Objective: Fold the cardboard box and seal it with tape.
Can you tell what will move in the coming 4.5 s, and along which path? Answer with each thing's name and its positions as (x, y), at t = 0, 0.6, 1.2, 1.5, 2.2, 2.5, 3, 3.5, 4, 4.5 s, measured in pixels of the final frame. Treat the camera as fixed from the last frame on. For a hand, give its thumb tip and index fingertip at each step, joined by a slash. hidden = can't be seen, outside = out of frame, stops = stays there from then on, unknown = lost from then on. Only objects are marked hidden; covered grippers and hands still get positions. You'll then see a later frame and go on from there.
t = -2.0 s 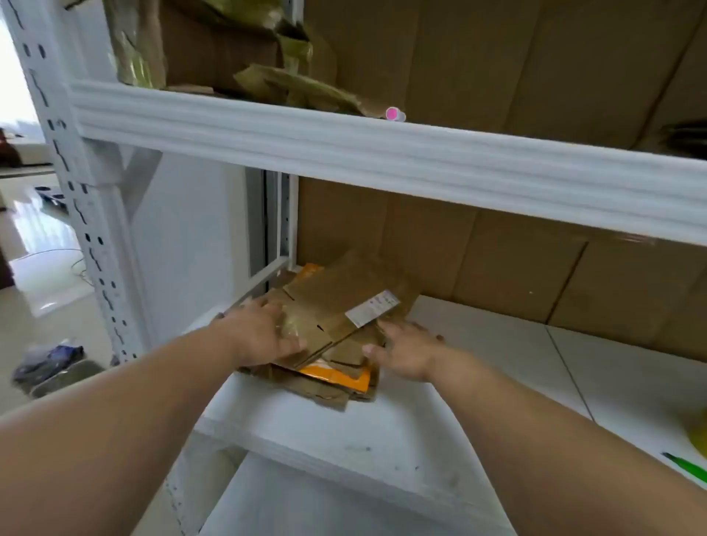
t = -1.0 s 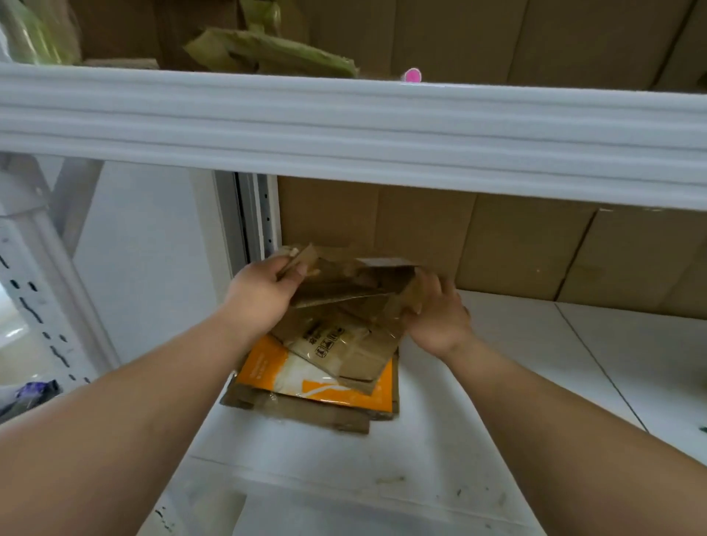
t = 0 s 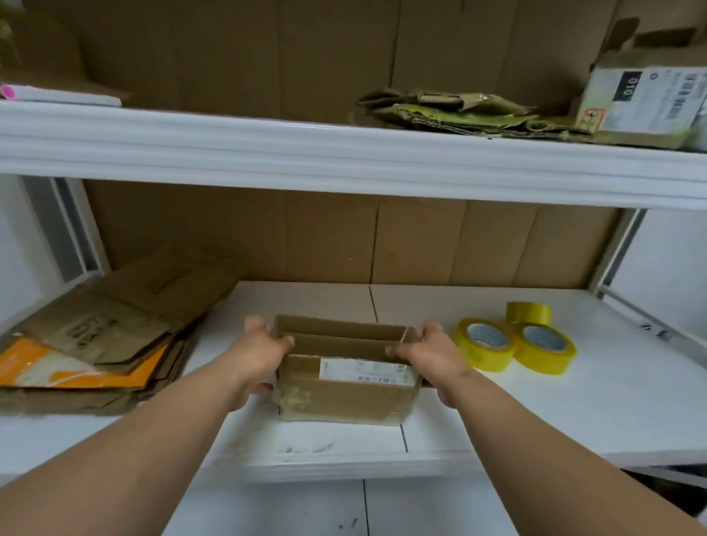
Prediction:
yellow packing tape roll: (484, 344) (484, 344) (484, 344) (484, 344) (484, 344) (484, 344) (475, 342) (444, 317) (428, 316) (407, 303)
left hand: (290, 334)/(279, 328) (298, 321)/(299, 300) (296, 347)/(296, 297) (300, 345)/(311, 320) (364, 356)/(339, 331) (367, 344)/(372, 324) (414, 312)/(399, 302) (426, 288)/(420, 277) (432, 275)/(422, 262) (377, 274)/(378, 276)
right hand: (385, 349)/(406, 338) (385, 330)/(397, 340) (389, 351)/(398, 342) (395, 356)/(396, 323) (395, 348)/(386, 332) (459, 349)/(452, 340) (471, 354)/(477, 337) (470, 327)/(467, 310) (478, 332)/(464, 320) (463, 304)/(449, 300)

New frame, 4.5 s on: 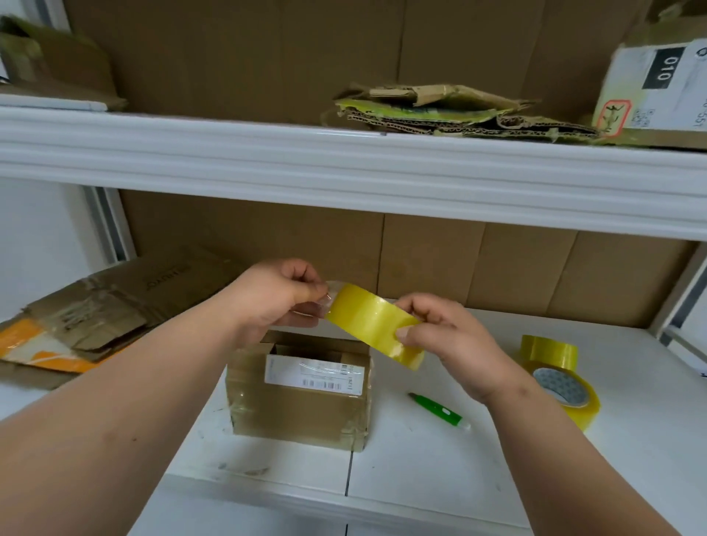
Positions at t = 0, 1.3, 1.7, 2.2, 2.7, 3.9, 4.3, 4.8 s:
small brown cardboard box with white label: (300, 392) (300, 392) (300, 392) (300, 392) (300, 392) (300, 392) (301, 397) (310, 402)
yellow packing tape roll: (376, 325) (347, 329) (347, 343) (333, 342) (386, 358) (387, 361) stops
left hand: (324, 290)/(323, 293) (240, 315)/(247, 324) (236, 325)/(240, 336) (223, 326)/(225, 334) (213, 339)/(214, 340) (229, 377)/(235, 386) (243, 341)/(243, 353) (319, 372)/(309, 332)
right hand: (398, 336)/(387, 330) (325, 306)/(354, 319) (310, 304)/(337, 317) (332, 319)/(364, 344) (353, 318)/(375, 336) (342, 312)/(368, 329) (345, 316)/(371, 330) (339, 320)/(369, 332)

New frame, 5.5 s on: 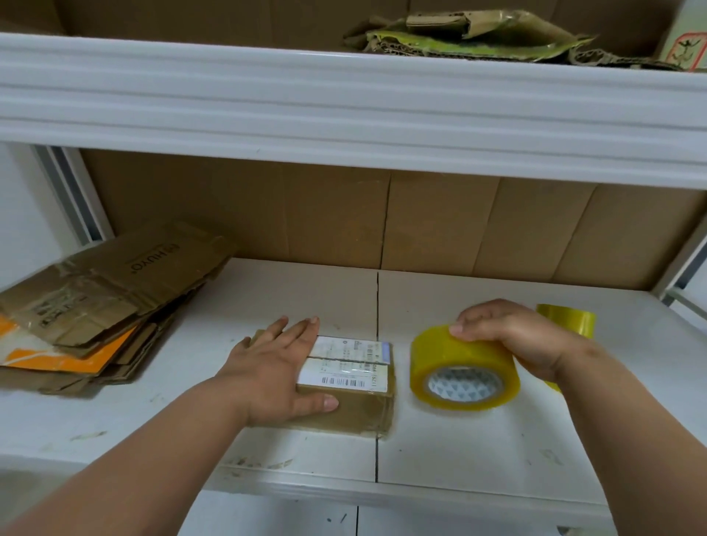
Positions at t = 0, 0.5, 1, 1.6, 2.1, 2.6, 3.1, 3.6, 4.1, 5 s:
small brown cardboard box with white label: (329, 387) (333, 385) (322, 382) (326, 348) (324, 320) (322, 334) (326, 321) (328, 320) (329, 312) (329, 312)
yellow packing tape roll: (463, 370) (445, 401) (438, 403) (399, 407) (370, 399) (356, 425) (346, 412) (348, 417) stops
green utility knife: (458, 386) (458, 386) (458, 386) (458, 386) (458, 386) (458, 386) (458, 386) (458, 386) (458, 386) (404, 339)
left hand: (336, 399)/(319, 315) (341, 400)/(342, 328) (313, 353)/(278, 316) (320, 307)/(296, 293) (347, 334)/(343, 306) (298, 289)/(294, 301) (325, 326)/(329, 299) (334, 326)/(332, 298) (324, 346)/(312, 363) (336, 370)/(334, 365)
right hand: (447, 338)/(459, 346) (418, 356)/(435, 373) (403, 358)/(418, 375) (399, 381)/(404, 383) (370, 385)/(366, 389) (359, 427)/(350, 422) (347, 411)/(336, 407) (348, 411)/(339, 414) (349, 406)/(337, 403) (413, 346)/(410, 345)

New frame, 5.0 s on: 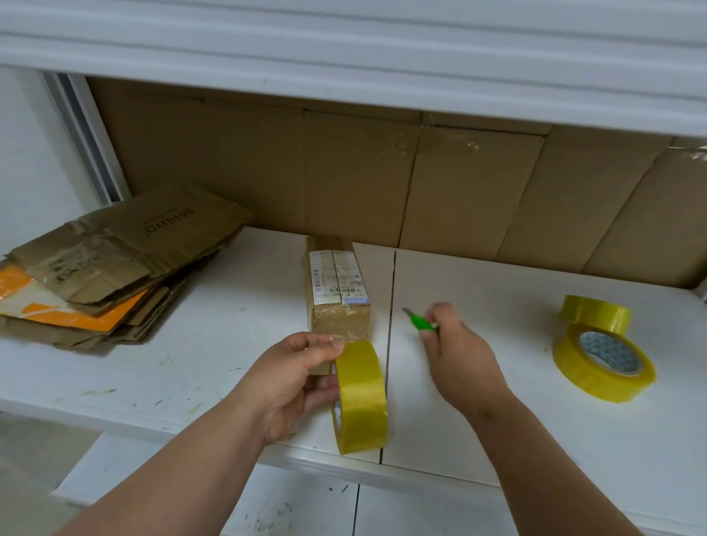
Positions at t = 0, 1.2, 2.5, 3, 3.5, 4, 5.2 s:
yellow packing tape roll: (360, 396) (356, 395) (360, 406) (357, 392) (356, 369) (421, 347) (427, 324)
green utility knife: (421, 322) (389, 332) (432, 347) stops
left hand: (346, 349)/(344, 343) (339, 348)/(339, 338) (350, 363)/(352, 346) (346, 326)/(340, 330) (320, 313)/(319, 326) (304, 277)/(313, 287) (291, 317)/(290, 327)
right hand: (429, 330)/(427, 329) (407, 329)/(395, 329) (359, 346)/(357, 350) (351, 332)/(344, 340) (381, 370)/(373, 373) (445, 331)/(428, 333) (401, 292)/(410, 303)

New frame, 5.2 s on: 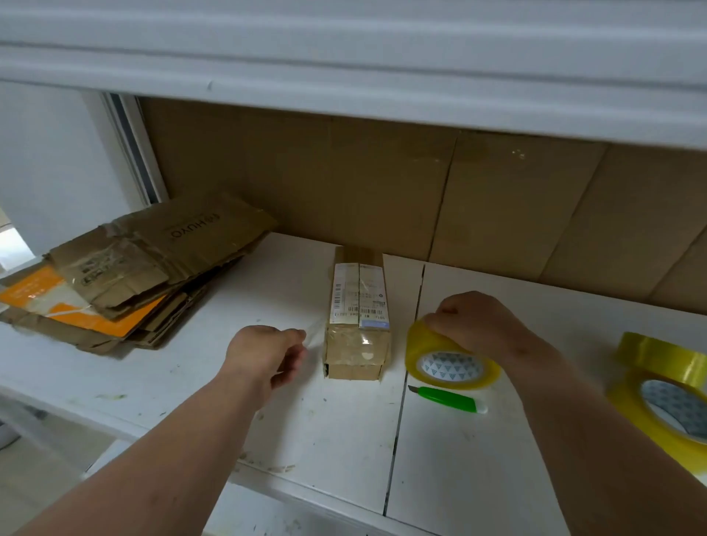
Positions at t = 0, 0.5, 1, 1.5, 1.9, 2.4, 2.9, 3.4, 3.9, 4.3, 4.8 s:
small brown cardboard box with white label: (358, 314) (358, 314) (356, 313) (359, 314) (360, 312) (357, 306) (360, 304) (364, 300) (374, 296) (375, 302) (368, 308)
yellow packing tape roll: (451, 356) (429, 356) (420, 362) (406, 359) (402, 358) (394, 352) (394, 352) (392, 366) (372, 365) (361, 394) (354, 403)
left hand: (301, 336)/(300, 346) (313, 338)/(310, 330) (329, 322)/(321, 317) (327, 339)/(320, 332) (341, 337)/(315, 288) (351, 330)/(329, 331) (335, 322)/(321, 322) (325, 302)/(311, 305) (343, 315)/(345, 294) (336, 306)/(342, 288) (324, 305)/(312, 292)
right hand: (422, 317)/(433, 329) (390, 323)/(409, 324) (385, 323)/(403, 329) (376, 328)/(407, 334) (374, 333)/(406, 337) (364, 327)/(407, 339) (372, 325)/(403, 330) (377, 334)/(389, 348) (359, 348)/(369, 354) (369, 379)/(363, 388) (363, 387)/(352, 386)

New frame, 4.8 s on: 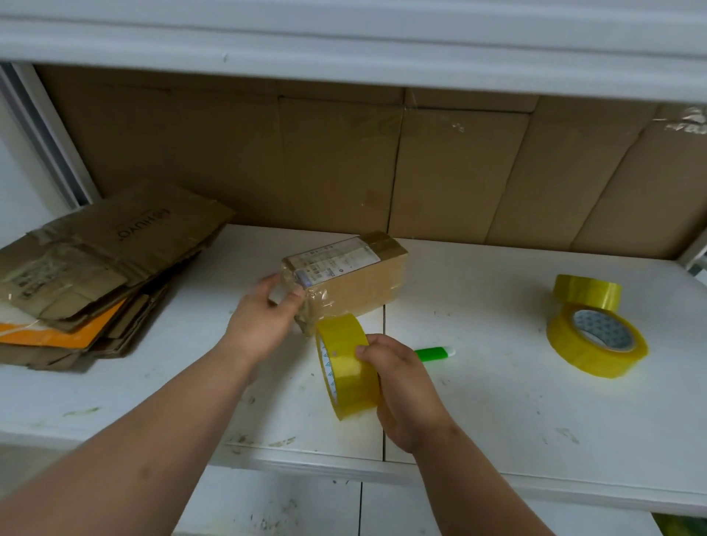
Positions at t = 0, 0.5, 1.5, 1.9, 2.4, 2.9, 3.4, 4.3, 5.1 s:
yellow packing tape roll: (346, 366) (358, 363) (353, 373) (354, 374) (354, 370) (334, 374) (330, 374) (335, 376) (363, 353)
green utility knife: (431, 354) (418, 335) (394, 301) (360, 306) (341, 309) (359, 306) (379, 355) (397, 343) (397, 343)
left hand: (301, 284)/(285, 275) (329, 326)/(328, 323) (334, 328)/(335, 324) (333, 330)/(335, 323) (333, 329)/(336, 320) (319, 331)/(322, 319) (314, 333)/(323, 320) (305, 316)/(300, 316) (314, 298)/(323, 270)
right hand: (352, 351)/(341, 352) (392, 335)/(383, 340) (389, 305)/(385, 295) (351, 304)/(341, 296) (354, 297)/(354, 297) (367, 296)/(368, 293) (387, 334)/(385, 320) (330, 323)/(335, 326) (361, 308)/(364, 309)

